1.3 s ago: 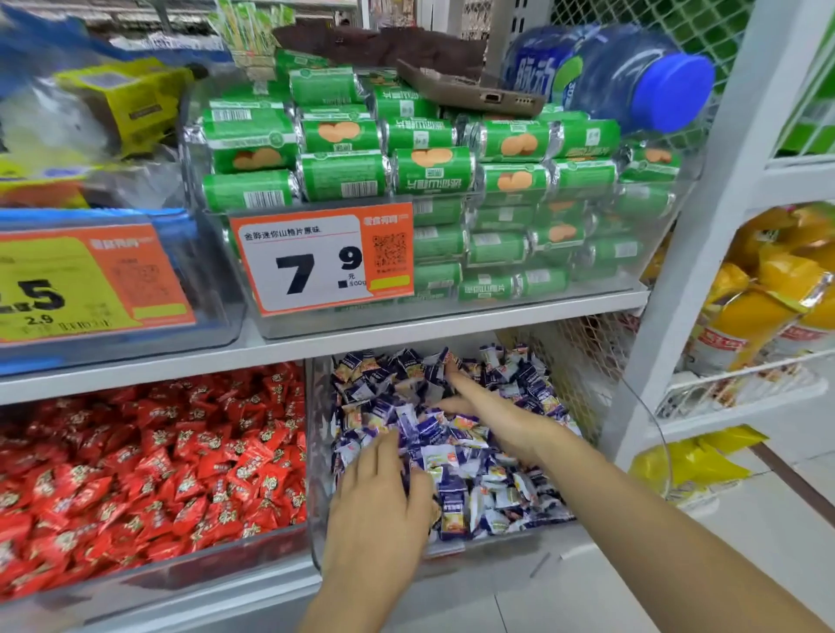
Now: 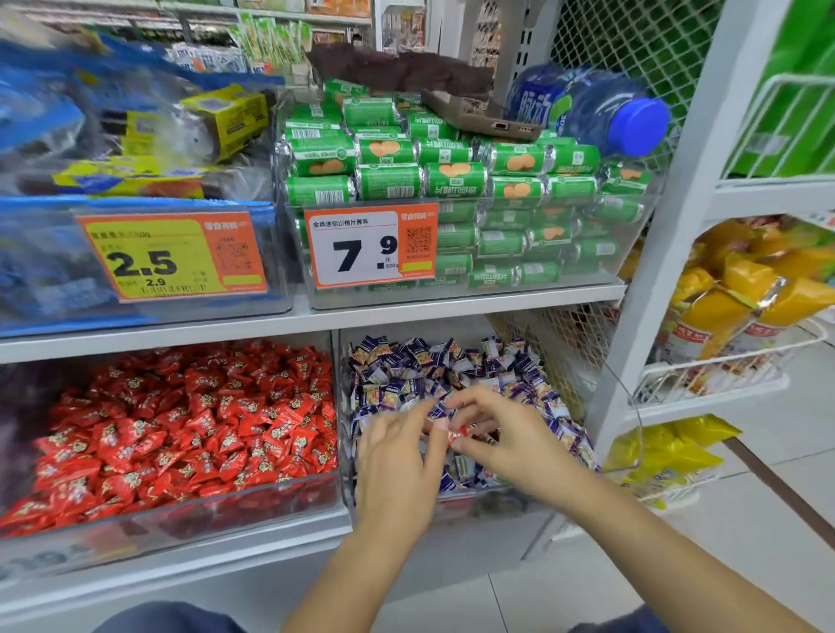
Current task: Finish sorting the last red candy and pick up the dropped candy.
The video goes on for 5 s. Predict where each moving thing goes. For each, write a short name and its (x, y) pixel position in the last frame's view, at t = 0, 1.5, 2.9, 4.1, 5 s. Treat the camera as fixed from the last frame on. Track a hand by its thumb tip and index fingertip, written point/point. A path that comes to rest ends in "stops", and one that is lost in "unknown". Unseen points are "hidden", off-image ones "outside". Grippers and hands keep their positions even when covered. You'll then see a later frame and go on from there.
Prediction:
clear plastic bin of purple-and-white candies: (472, 424) (472, 424) (472, 424) (472, 424) (461, 402)
left hand: (443, 420)/(440, 398) (348, 422)/(327, 389) (348, 424)/(327, 390) (349, 426)/(326, 389) (406, 457)/(409, 447)
right hand: (450, 443)/(442, 409) (441, 434)/(435, 397) (463, 440)/(494, 447) (451, 441)/(449, 424) (571, 428)/(571, 423)

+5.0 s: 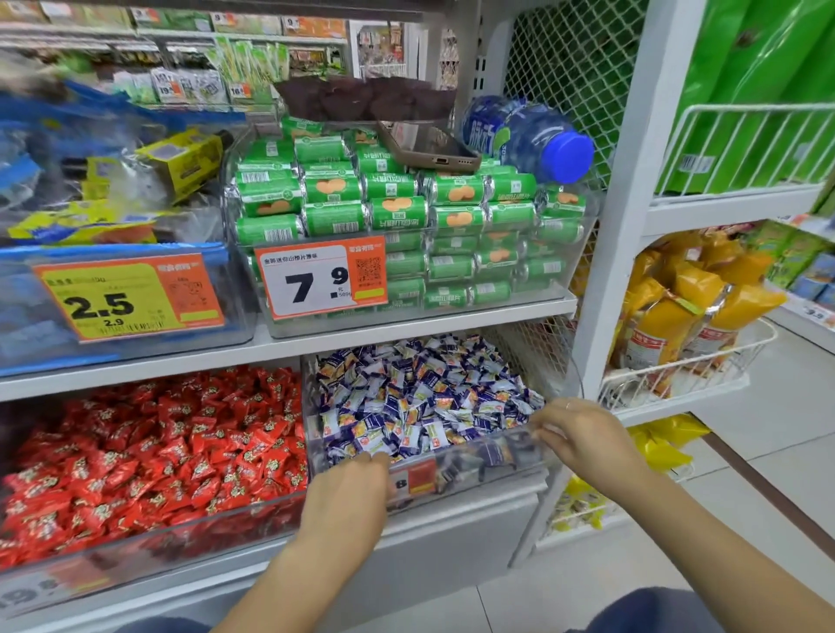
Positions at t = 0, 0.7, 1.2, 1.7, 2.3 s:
left hand: (375, 475)/(379, 464) (386, 503)/(380, 468) outside outside outside
right hand: (536, 437)/(535, 433) (517, 451)/(510, 437) outside/(451, 629) outside outside

